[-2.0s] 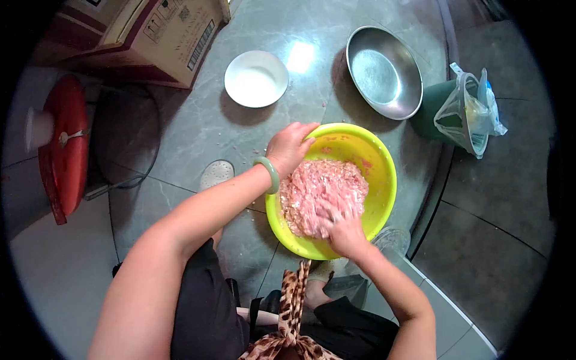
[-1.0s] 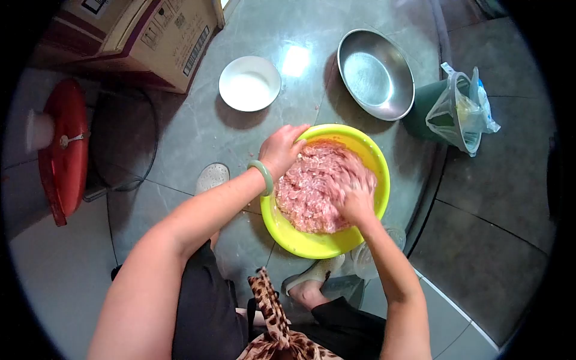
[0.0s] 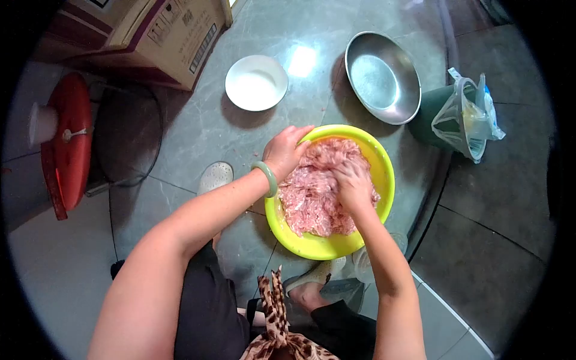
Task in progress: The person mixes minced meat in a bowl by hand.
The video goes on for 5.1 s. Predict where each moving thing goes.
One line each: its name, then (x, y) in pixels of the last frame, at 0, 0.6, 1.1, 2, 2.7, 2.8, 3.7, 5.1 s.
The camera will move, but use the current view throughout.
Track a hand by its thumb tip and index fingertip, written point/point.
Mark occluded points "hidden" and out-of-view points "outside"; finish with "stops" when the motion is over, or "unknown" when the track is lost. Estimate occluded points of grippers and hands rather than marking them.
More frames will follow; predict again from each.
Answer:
right hand: (330, 165)/(325, 155) (329, 184)/(329, 167) (324, 183)/(322, 172) (301, 187)/(300, 181) (316, 181)/(325, 180) (314, 204)/(326, 198) (301, 179)/(302, 173) (325, 155)/(323, 146)

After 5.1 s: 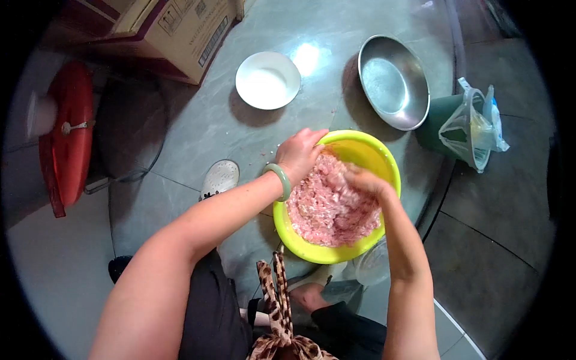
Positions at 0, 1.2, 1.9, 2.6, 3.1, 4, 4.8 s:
pink minced meat: (330, 200) (334, 198) (335, 196) (336, 193) (337, 194) (340, 187) (342, 187)
right hand: (332, 159)/(331, 149) (335, 193)/(342, 176) (302, 218)/(297, 199) (303, 178)/(302, 175) (303, 188)/(301, 185) (322, 213)/(320, 202) (309, 177)/(301, 168)

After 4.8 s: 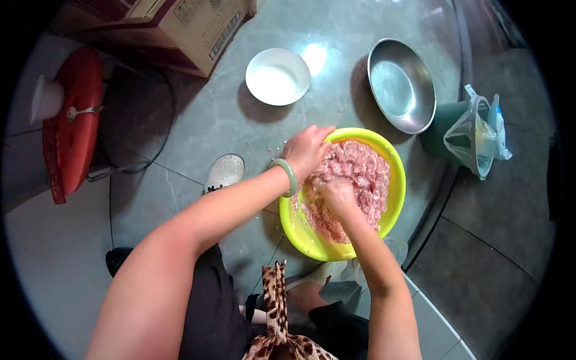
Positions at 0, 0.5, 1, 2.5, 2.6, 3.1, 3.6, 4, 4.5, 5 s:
pink minced meat: (346, 187) (345, 191) (337, 190) (335, 186) (335, 185) (338, 185) (333, 187) stops
right hand: (314, 175)/(306, 166) (375, 176)/(376, 168) (338, 182)/(317, 183) (307, 220)/(307, 215) (303, 220)/(302, 213) (337, 206)/(337, 192) (335, 195)/(340, 182) (312, 184)/(311, 180) (297, 203)/(294, 198) (292, 205)/(291, 199)

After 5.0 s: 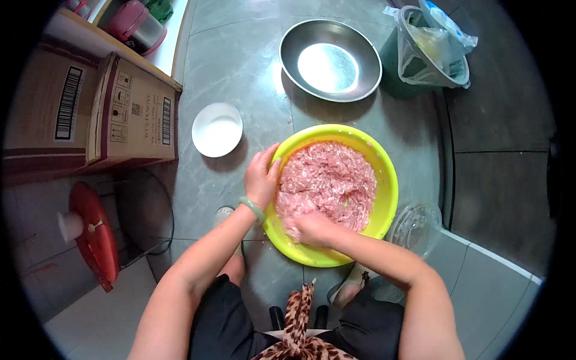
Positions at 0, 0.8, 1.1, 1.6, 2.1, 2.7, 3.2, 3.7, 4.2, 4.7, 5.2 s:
right hand: (293, 220)/(292, 216) (335, 193)/(334, 189) (289, 220)/(290, 214) (287, 219)/(284, 211) (308, 226)/(310, 221) (298, 212)/(302, 210) (324, 178)/(322, 174) (332, 163)/(329, 178) (305, 195)/(295, 182) (322, 233)/(323, 220) (343, 216)/(339, 203)

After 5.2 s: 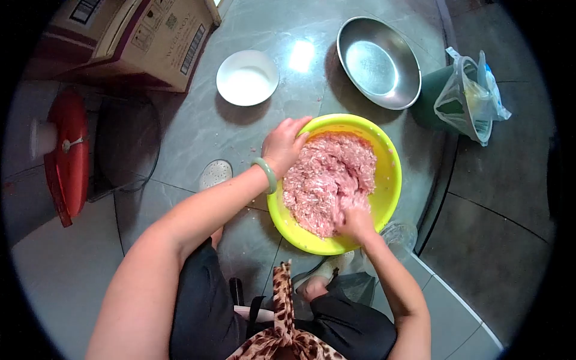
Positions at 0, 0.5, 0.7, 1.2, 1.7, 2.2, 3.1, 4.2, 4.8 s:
right hand: (334, 210)/(333, 196) (327, 189)/(332, 184) (298, 213)/(304, 207) (307, 208)/(312, 197) (311, 210)/(315, 193) (317, 210)/(322, 202) (325, 190)/(319, 182) (301, 169)/(297, 155) (320, 165)/(324, 155)

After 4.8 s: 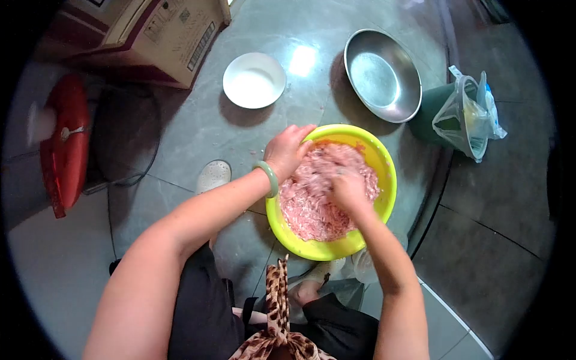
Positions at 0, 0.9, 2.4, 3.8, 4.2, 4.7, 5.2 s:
right hand: (317, 173)/(322, 163) (322, 181)/(322, 179) (286, 194)/(278, 184) (345, 174)/(335, 178) (292, 182)/(294, 164) (295, 208)/(286, 190) (296, 207)/(289, 194)

